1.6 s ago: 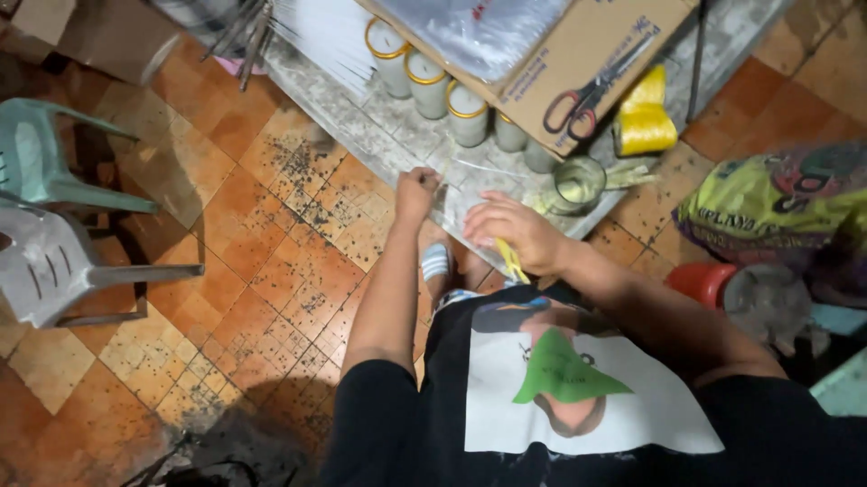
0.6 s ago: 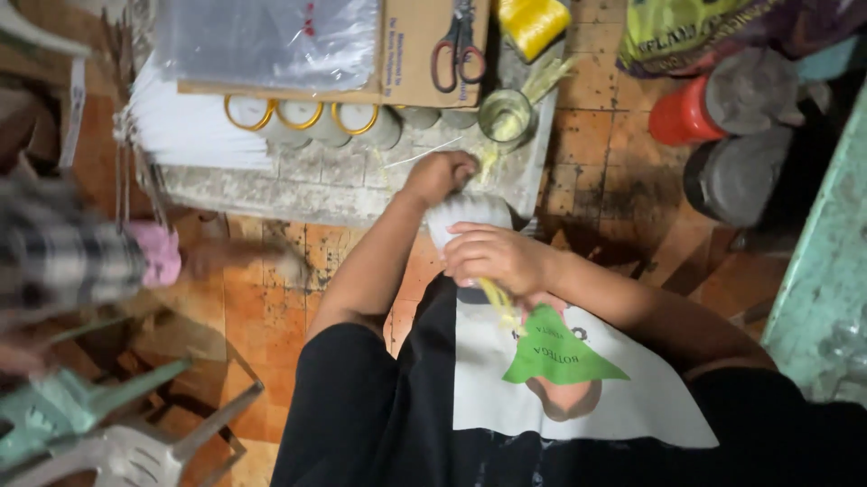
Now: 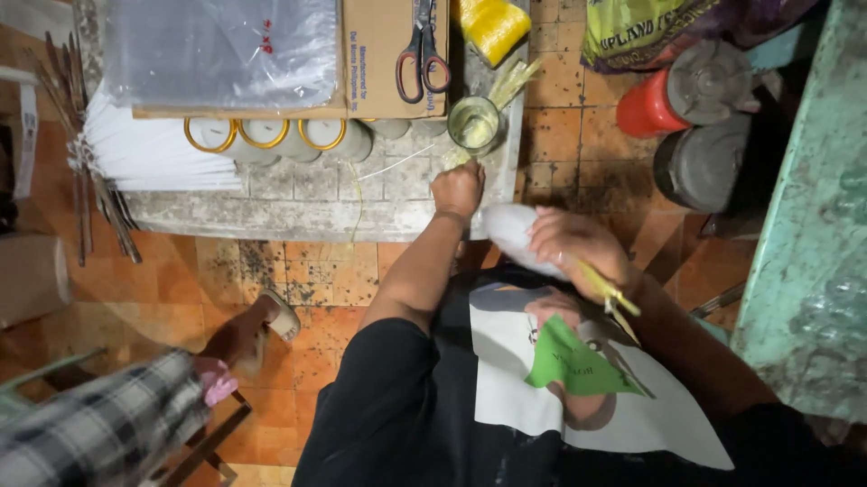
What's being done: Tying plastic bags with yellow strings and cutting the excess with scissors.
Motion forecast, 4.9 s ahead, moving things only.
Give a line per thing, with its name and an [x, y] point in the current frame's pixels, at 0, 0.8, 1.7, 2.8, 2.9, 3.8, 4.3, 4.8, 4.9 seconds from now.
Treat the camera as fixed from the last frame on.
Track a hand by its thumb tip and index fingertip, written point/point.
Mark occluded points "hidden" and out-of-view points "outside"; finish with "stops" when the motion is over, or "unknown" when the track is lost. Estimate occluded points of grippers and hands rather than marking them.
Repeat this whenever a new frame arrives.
plastic bag of white candles: [522, 235] [501, 199] [361, 246] [359, 238] [360, 239] [353, 257] [358, 242] stops
thin yellow string: [457, 161] [455, 211] [293, 189] [300, 222] [307, 221] [322, 214] [320, 210] [347, 239] [352, 240]
left hand: [482, 170]/[472, 176] [451, 237]/[446, 237] [289, 185]/[292, 171] [262, 224]/[275, 192] [288, 236]/[286, 217] [326, 217]/[329, 208] [314, 213]/[319, 211] [355, 260]/[357, 258] [366, 268]/[365, 269]
right hand: [551, 260]/[539, 259] [519, 165]/[512, 177] [323, 204]/[330, 218] [325, 204]/[334, 220] [325, 202]/[334, 216] [326, 248]/[337, 242] [347, 224]/[340, 219] [320, 213]/[326, 199] [320, 210]/[329, 194]

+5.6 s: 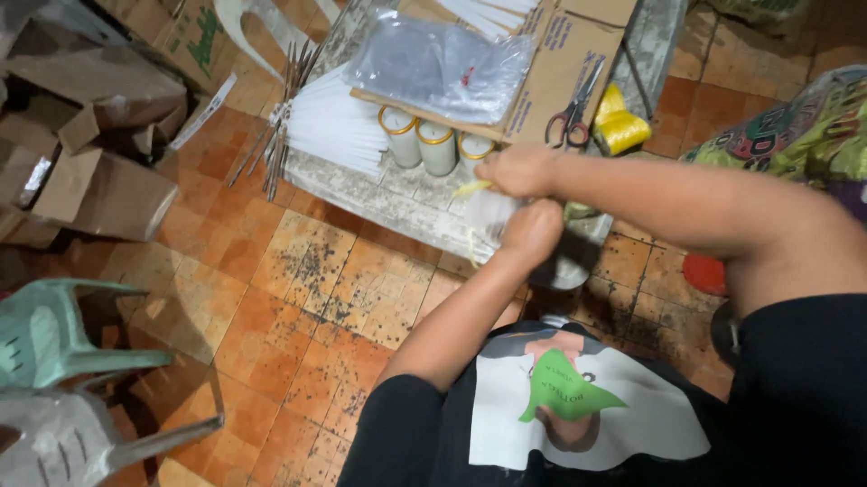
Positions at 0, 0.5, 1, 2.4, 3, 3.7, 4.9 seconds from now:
plastic bag of white candles: [490, 214] hidden hidden [512, 209] [513, 218] [513, 213] [511, 205]
thin yellow string: [509, 198] [526, 164] hidden [508, 178] [512, 175] [501, 183] [499, 174]
left hand: [553, 215]/[551, 218] [577, 145]/[547, 180] [545, 192]/[558, 190] [499, 190]/[514, 171] [509, 184]/[517, 169] [498, 187]/[496, 178] [502, 170]/[494, 167]
right hand: [492, 189]/[493, 181] [474, 213]/[478, 207] [474, 213]/[476, 211] [513, 168]/[513, 157] [519, 208]/[526, 204] [517, 195]/[507, 181] [507, 172]/[502, 138]

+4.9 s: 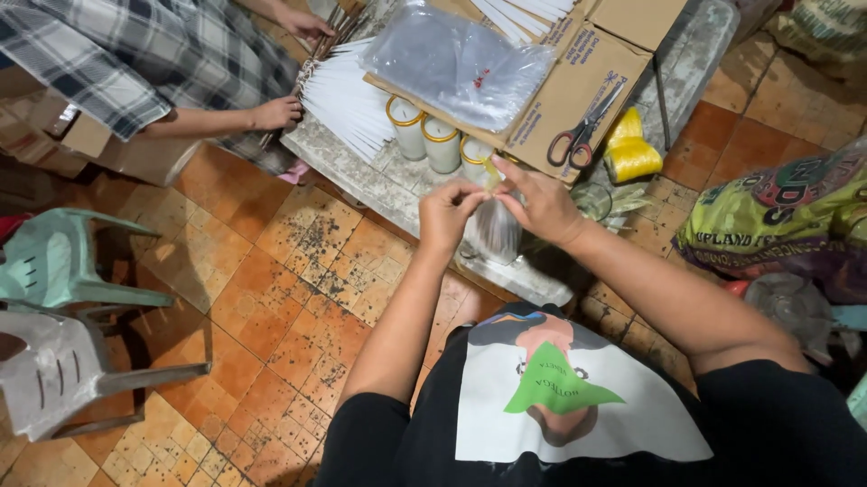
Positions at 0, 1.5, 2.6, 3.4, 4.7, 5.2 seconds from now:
plastic bag of white candles: [494, 227] [490, 233] [478, 219] [488, 234] [486, 225] [487, 218]
thin yellow string: [488, 195] [487, 200] [474, 203] [485, 215] [489, 208] [495, 184]
left hand: [493, 190]/[486, 185] [490, 204]/[488, 204] [459, 143]/[457, 164] [473, 236]/[481, 235] [456, 216]/[457, 212] [451, 170]/[439, 171]
right hand: [495, 194]/[493, 160] [490, 208]/[491, 203] [473, 248]/[488, 244] [495, 212]/[521, 171] [519, 217]/[524, 219] [553, 198]/[557, 205]

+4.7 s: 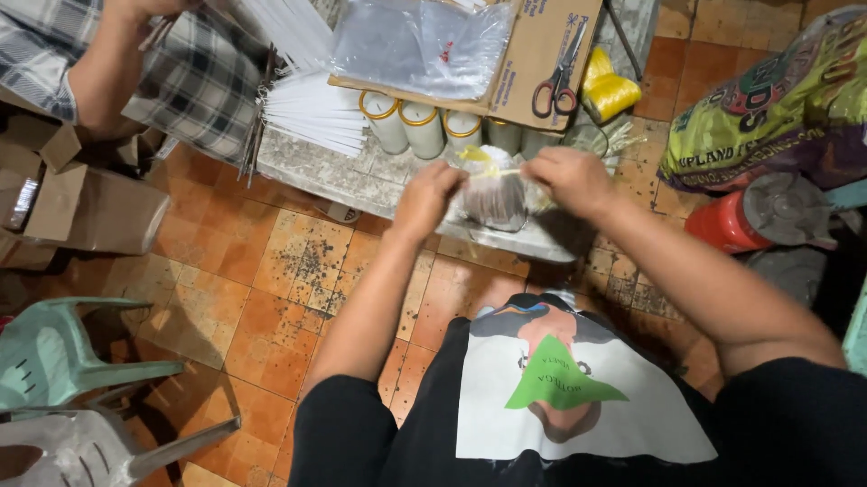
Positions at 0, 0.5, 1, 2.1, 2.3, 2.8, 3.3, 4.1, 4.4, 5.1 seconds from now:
plastic bag of white candles: [493, 193] [491, 186] [500, 161] [530, 129] [525, 134] [517, 157] stops
red and black scissors: [559, 77] [559, 77] [559, 77] [590, 47] [595, 51] [535, 158] [535, 156] [537, 124] [543, 123] [474, 143]
thin yellow string: [494, 173] [494, 148] [516, 99] hidden hidden [536, 92] [549, 95] [549, 87] [548, 91] hidden
left hand: [464, 189]/[463, 185] [448, 144]/[436, 149] [472, 103]/[468, 107] [583, 58]/[569, 72] [599, 57]/[577, 54] [551, 193]/[541, 178] [557, 188]/[550, 176] [544, 155]/[547, 135] [550, 153]/[552, 137] [496, 146]/[483, 126]
right hand: [526, 173]/[531, 175] [554, 147]/[559, 153] [555, 105]/[556, 105] [599, 91]/[596, 81] [575, 101]/[573, 91] [552, 100]/[567, 81] [570, 90]/[579, 81] [571, 85]/[576, 78] [566, 90]/[570, 82] [601, 131]/[597, 125]

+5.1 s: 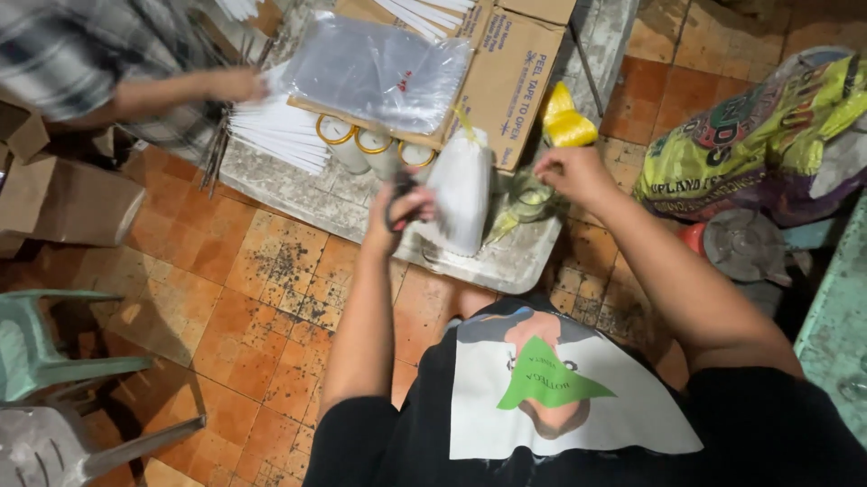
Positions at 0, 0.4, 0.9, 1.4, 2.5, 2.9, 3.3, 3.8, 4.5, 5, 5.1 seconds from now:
plastic bag of white candles: [458, 192] [458, 192] [458, 192] [457, 196] [439, 184] [426, 127] [431, 99] outside [452, 62] [377, 42] [376, 45]
red and black scissors: [402, 189] [361, 224] [370, 217] stops
left hand: [425, 192]/[420, 167] [373, 237]/[354, 228] [385, 222]/[376, 224] [448, 225]/[422, 180] [418, 212]/[425, 207] [455, 182]/[399, 156] [481, 166]/[404, 137] [565, 143]/[536, 84] [356, 163]/[403, 113] [293, 128]/[343, 91] [292, 125]/[342, 90]
right hand: [536, 179]/[533, 172] [541, 198]/[526, 198] [501, 220]/[499, 187] [443, 214]/[469, 185] [523, 122]/[489, 134] [546, 126]/[504, 137] [578, 77]/[554, 62] [647, 43]/[554, 10] [468, 52]/[501, 5] [370, 32]/[413, 1] [365, 41]/[416, 3]

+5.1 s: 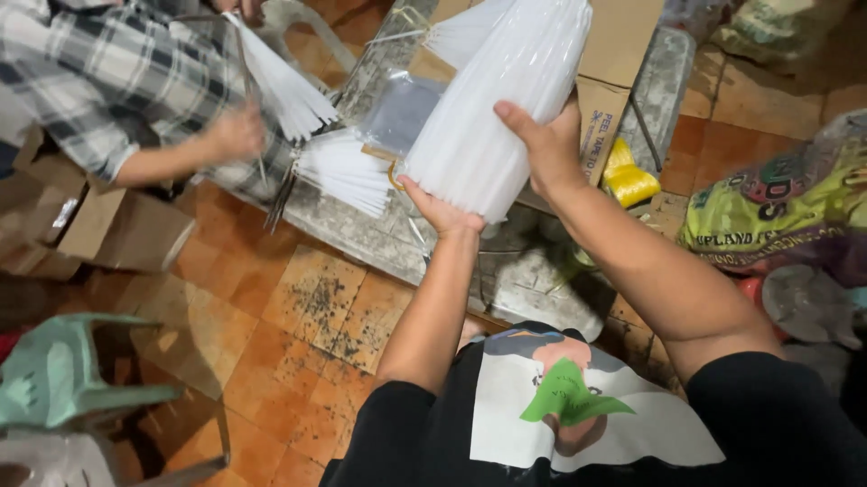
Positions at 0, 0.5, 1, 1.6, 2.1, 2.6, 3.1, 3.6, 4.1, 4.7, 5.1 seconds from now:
plastic bag of white candles: [494, 108] [522, 197] [517, 120] [520, 127] [513, 133] stops
red and black scissors: [425, 249] [425, 249] [425, 249] [425, 249] [440, 264] [427, 256] [434, 263] [516, 263] [541, 182] [554, 181] [554, 181]
left hand: [401, 176]/[441, 144] [466, 179]/[455, 172] [477, 81]/[452, 72] [474, 105]/[451, 92] [468, 281]/[471, 282] [450, 262]/[428, 254] [433, 274]/[427, 264] [522, 276]/[519, 258] [571, 169]/[568, 167] [473, 326]/[472, 308] [482, 281]/[478, 278]
right hand: [500, 107]/[537, 73] [577, 159]/[569, 167] [558, 112]/[569, 124] [558, 129]/[568, 142] [630, 268]/[621, 263] [630, 340]/[626, 317] [647, 342]/[644, 319] [661, 327]/[654, 306] [681, 327]/[672, 306] [648, 323]/[631, 302] [613, 329]/[598, 306]

